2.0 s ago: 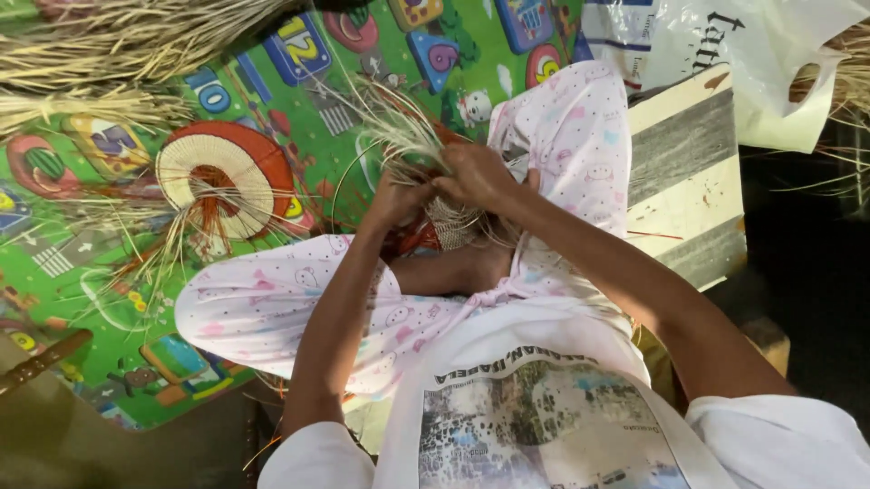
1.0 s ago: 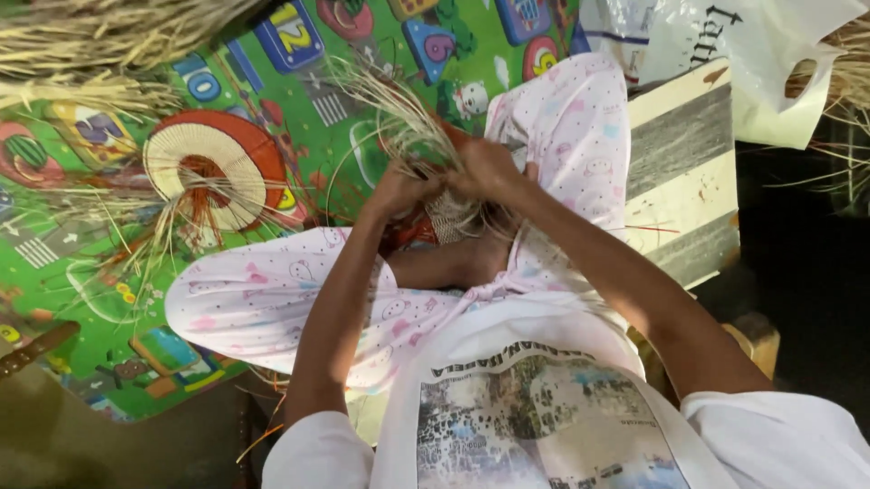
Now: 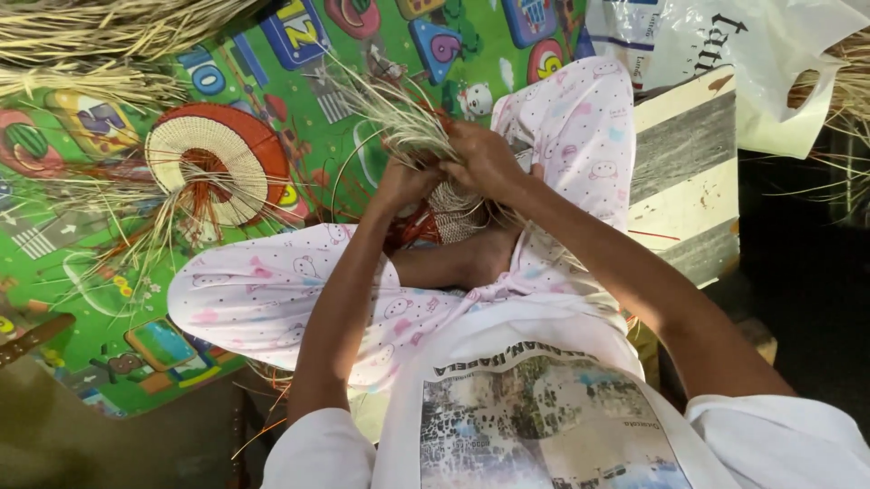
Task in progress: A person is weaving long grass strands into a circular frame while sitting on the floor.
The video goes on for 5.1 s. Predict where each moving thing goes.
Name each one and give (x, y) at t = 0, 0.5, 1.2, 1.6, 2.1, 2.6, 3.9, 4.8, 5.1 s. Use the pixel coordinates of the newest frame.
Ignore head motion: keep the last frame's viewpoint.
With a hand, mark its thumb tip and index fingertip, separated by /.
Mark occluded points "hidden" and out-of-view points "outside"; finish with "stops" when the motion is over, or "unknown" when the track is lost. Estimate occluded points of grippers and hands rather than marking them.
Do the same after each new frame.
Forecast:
unfinished red and cream weaving with long grass strands: (453, 204) (453, 199) (456, 204) (455, 205) (454, 203) (457, 202) (474, 187) (466, 205) (468, 201)
left hand: (451, 167)/(446, 163) (453, 169)/(446, 157) (461, 158)/(453, 163) (464, 169)/(457, 170) (459, 160)/(451, 156) (465, 146)/(436, 170) outside/(70, 0) (459, 168)/(462, 169) (458, 156)/(460, 162)
right hand: (441, 168)/(448, 155) (448, 137)/(457, 131) (447, 147)/(461, 136) (465, 164)/(468, 140) (451, 163)/(466, 153) (449, 155)/(468, 148) (717, 400)/(668, 389) (458, 147)/(461, 155) (452, 142)/(462, 130)

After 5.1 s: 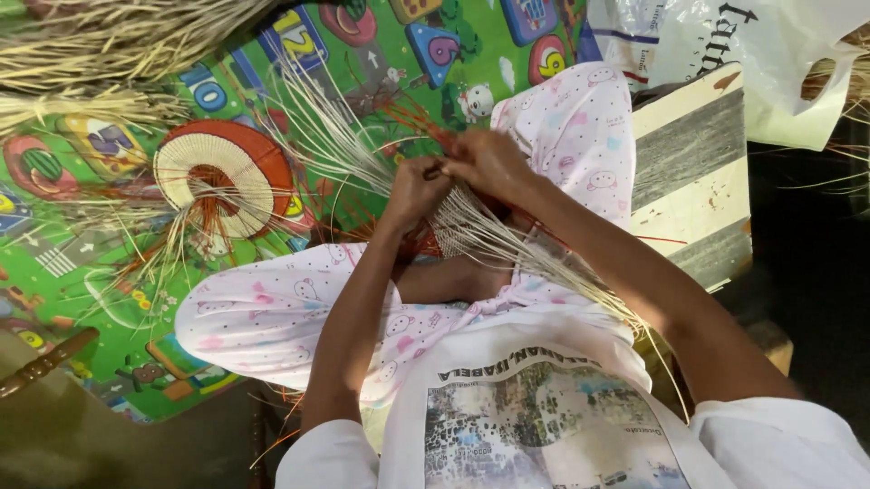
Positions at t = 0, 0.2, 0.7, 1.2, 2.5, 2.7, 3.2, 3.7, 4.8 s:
left hand: (450, 172)/(453, 178) (455, 168)/(454, 180) (459, 170)/(460, 171) (470, 166)/(456, 178) (466, 167)/(446, 186) (472, 173)/(462, 178) (466, 162)/(450, 185) (473, 165)/(456, 179) (458, 160)/(449, 183)
right hand: (443, 160)/(453, 147) (455, 159)/(461, 159) (466, 181)/(458, 163) (452, 153)/(450, 122) (468, 180)/(491, 178) (465, 167)/(488, 165) (493, 164)/(510, 175) (469, 167)/(487, 157) (484, 169)/(473, 156)

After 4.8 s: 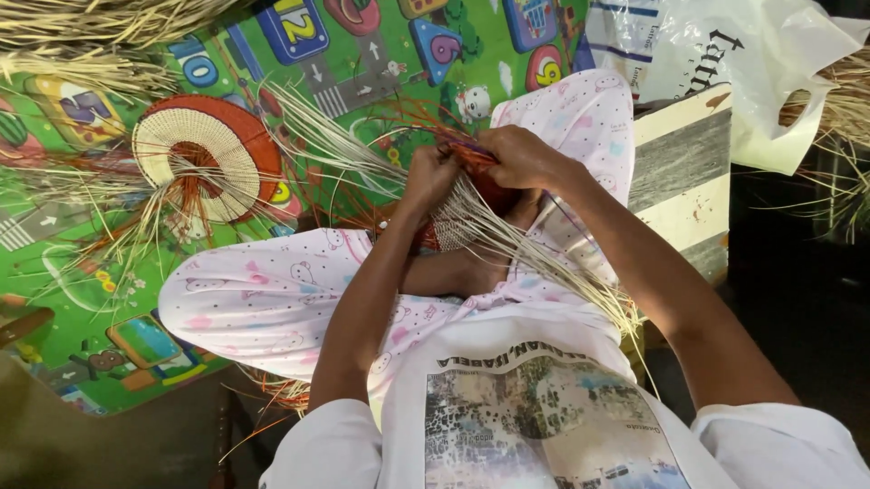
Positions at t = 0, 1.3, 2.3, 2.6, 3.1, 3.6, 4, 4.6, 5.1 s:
unfinished red and cream weaving with long grass strands: (466, 209) (467, 210) (468, 206) (469, 206) (473, 196) (480, 196) (474, 199) (476, 195) (474, 202)
left hand: (466, 157)/(455, 180) (482, 151)/(471, 162) (479, 154)/(469, 162) (484, 151)/(466, 160) (322, 41)/(319, 48) (326, 21)/outside (464, 143)/(462, 140) (471, 153)/(479, 144) (476, 150)/(480, 144)
right hand: (491, 168)/(481, 155) (466, 162)/(478, 146) (471, 141)/(477, 131) (480, 162)/(494, 153) (521, 203)/(529, 205) (695, 378)/(653, 381) (514, 147)/(507, 150) (557, 61)/(556, 60) (472, 120)/(469, 128)

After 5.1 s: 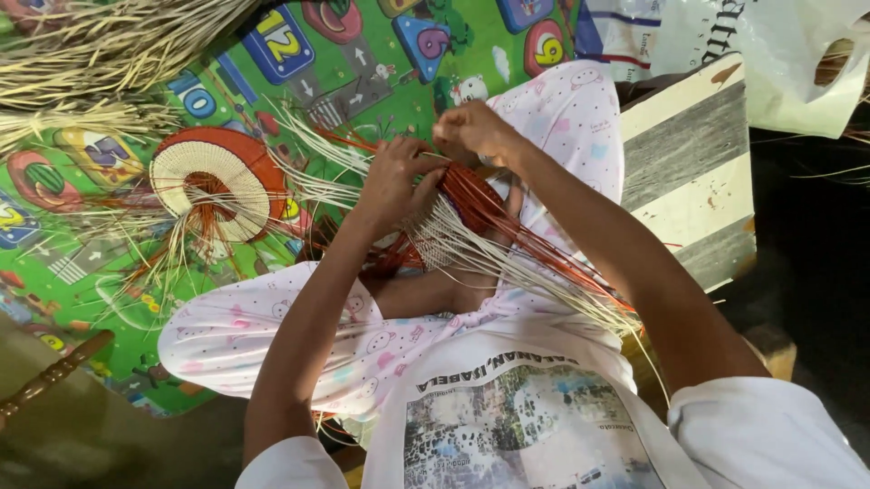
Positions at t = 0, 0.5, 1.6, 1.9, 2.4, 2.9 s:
single red grass strand: (438, 144) (437, 148) (407, 100) (438, 133) (429, 150) (421, 197)
left hand: (442, 169)/(446, 162) (435, 160)/(421, 155) (444, 160)/(419, 167) (439, 150)/(433, 149) (420, 148)/(416, 152) (409, 232)/(414, 233)
right hand: (438, 135)/(437, 143) (444, 139)/(441, 144) (429, 85)/(428, 103) (449, 100)/(442, 117) (439, 141)/(439, 153) (433, 130)/(441, 145)

